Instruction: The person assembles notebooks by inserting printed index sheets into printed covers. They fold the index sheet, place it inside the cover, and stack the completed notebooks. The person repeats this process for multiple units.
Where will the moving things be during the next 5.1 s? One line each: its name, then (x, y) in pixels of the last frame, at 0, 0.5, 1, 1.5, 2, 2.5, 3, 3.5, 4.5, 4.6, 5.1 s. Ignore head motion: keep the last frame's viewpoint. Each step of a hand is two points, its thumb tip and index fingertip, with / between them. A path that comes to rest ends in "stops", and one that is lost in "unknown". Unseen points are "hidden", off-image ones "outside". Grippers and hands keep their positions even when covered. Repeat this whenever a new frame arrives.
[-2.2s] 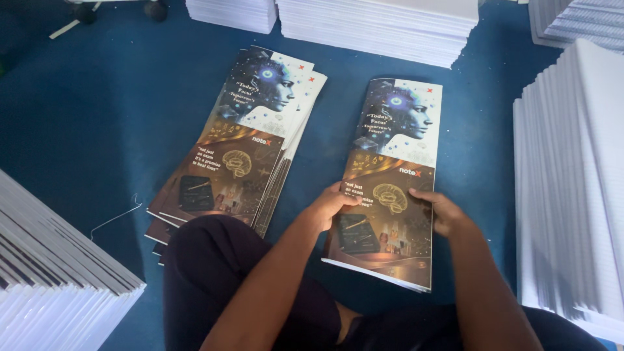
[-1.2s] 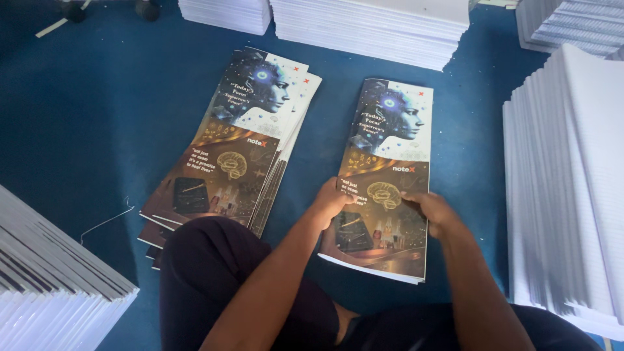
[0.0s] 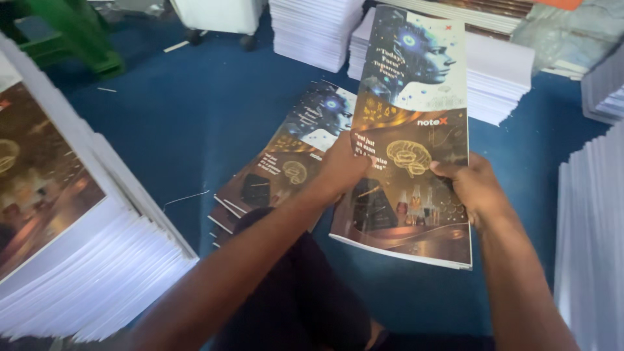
thin bundle of noteX notebooks: (409, 137) (320, 99) (170, 69) (18, 81) outside outside outside outside outside outside outside
left hand: (371, 159)/(361, 134) (277, 126)/(261, 110) (106, 107)/(104, 102) outside outside outside outside outside outside outside (57, 57)/(45, 35)
right hand: (434, 163)/(434, 158) (353, 123)/(353, 117) (212, 86)/(219, 80) (66, 92)/(72, 84) outside outside/(11, 144) outside outside/(12, 136) outside/(29, 138) outside/(36, 130) (124, 69)/(145, 71)

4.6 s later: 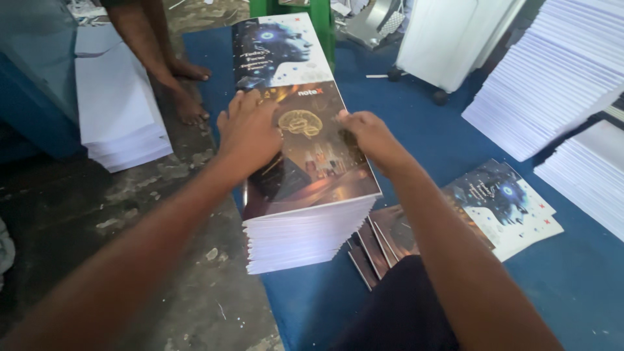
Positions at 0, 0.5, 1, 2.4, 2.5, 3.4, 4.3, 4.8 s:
thick bundle of noteX notebooks: (464, 218) (464, 218) (464, 218) (464, 218) (464, 218) (464, 218) (464, 218) (455, 232)
left hand: (275, 133)/(276, 108) (433, 100)/(433, 83) (576, 152)/(580, 136) (492, 274)/(486, 252) (493, 274)/(482, 245) (471, 266)/(461, 241) (436, 235)/(411, 210) (419, 228)/(395, 220)
right hand: (341, 113)/(340, 127) (439, 117)/(435, 119) (530, 178)/(520, 176) outside outside outside outside (505, 321)/(505, 319)

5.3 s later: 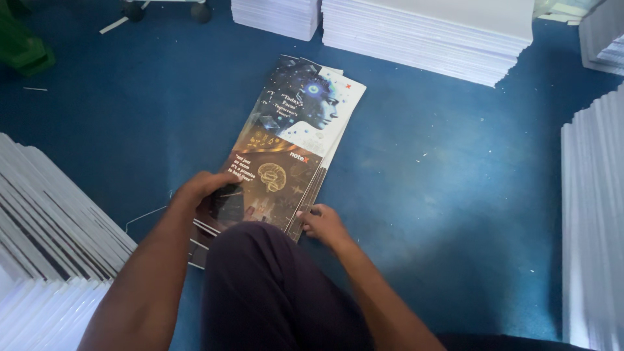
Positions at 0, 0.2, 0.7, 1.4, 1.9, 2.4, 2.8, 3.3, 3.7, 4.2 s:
thick bundle of noteX notebooks: (280, 160) (279, 160) (287, 141) (332, 135) (379, 140) (399, 157) (407, 166) (404, 180) (438, 204) (441, 204)
left hand: (238, 180)/(227, 191) (238, 181)/(227, 188) (253, 155)/(252, 161) (314, 142)/(318, 148) (372, 178)/(369, 195) (392, 182)/(385, 172) (393, 164)/(427, 109) (394, 170)/(398, 153) (446, 208)/(449, 183) (415, 199)/(405, 157)
right hand: (299, 213)/(303, 213) (297, 213)/(298, 212) (317, 181)/(319, 179) (376, 162)/(375, 174) (443, 159)/(447, 145) (490, 193)/(492, 168) (497, 213)/(495, 175) (488, 225)/(495, 197) (572, 231)/(571, 216) (560, 239)/(574, 201)

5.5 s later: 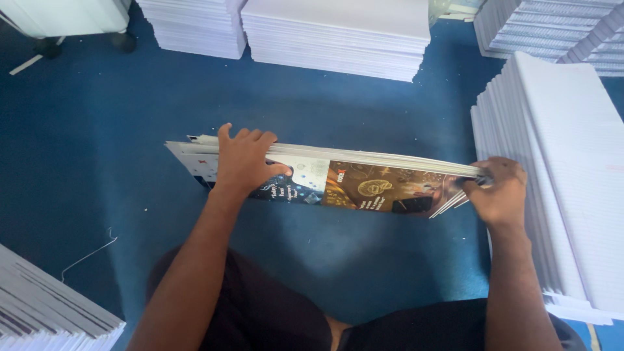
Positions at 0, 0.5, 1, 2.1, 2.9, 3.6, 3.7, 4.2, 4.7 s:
left hand: (293, 171)/(274, 141) (296, 178)/(280, 135) (304, 175)/(286, 132) (185, 116)/(169, 121) (184, 114)/(203, 120) (204, 123)/(208, 123) (204, 124)/(214, 124) (204, 130)/(211, 122) (208, 120)/(221, 133)
right hand: (470, 183)/(476, 169) (532, 169)/(503, 158) (538, 173)/(483, 157) (461, 181)/(474, 165) (466, 183)/(471, 165) (476, 178)/(473, 159) (484, 173)/(474, 157) (475, 163)/(471, 159) (478, 157)/(470, 159)

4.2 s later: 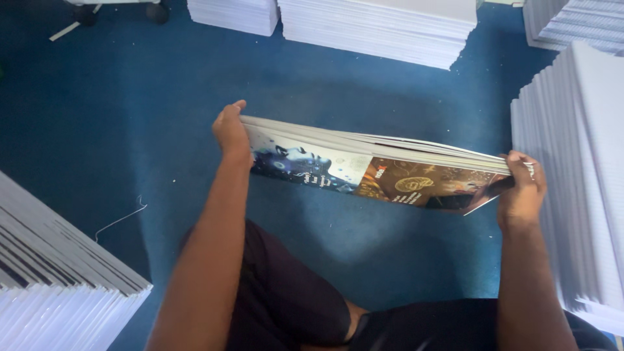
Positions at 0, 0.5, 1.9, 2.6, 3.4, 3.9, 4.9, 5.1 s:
left hand: (236, 104)/(242, 96) (240, 94)/(252, 108) (241, 105)/(242, 108) (234, 109)/(241, 118) (239, 111)/(246, 116) (205, 115)/(230, 108) (238, 113)/(242, 117) (236, 115)/(243, 121)
right hand: (516, 160)/(512, 156) (520, 154)/(510, 156) (529, 172)/(512, 155) (542, 154)/(522, 174) (519, 155)/(508, 165) (522, 154)/(516, 160) (514, 162)/(517, 158) (513, 163)/(517, 161)

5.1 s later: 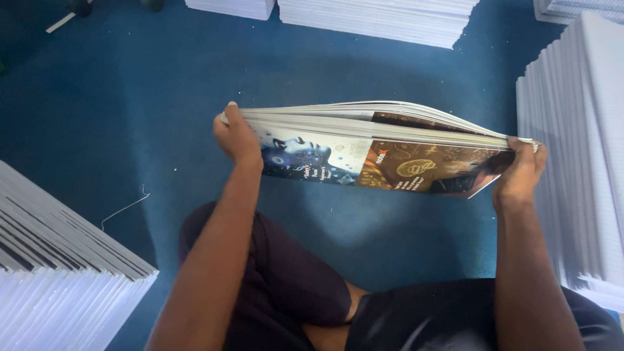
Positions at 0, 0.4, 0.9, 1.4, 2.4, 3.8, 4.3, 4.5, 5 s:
left hand: (231, 102)/(239, 109) (233, 97)/(244, 107) (232, 104)/(242, 110) (241, 97)/(244, 98) (313, 109)/(307, 88) (342, 123)/(335, 102) (342, 132)/(338, 108) (343, 136)/(338, 114) (342, 139)/(348, 129)
right hand: (515, 143)/(519, 141) (519, 139)/(517, 145) (550, 140)/(532, 155) (537, 138)/(528, 142) (533, 131)/(518, 143) stops

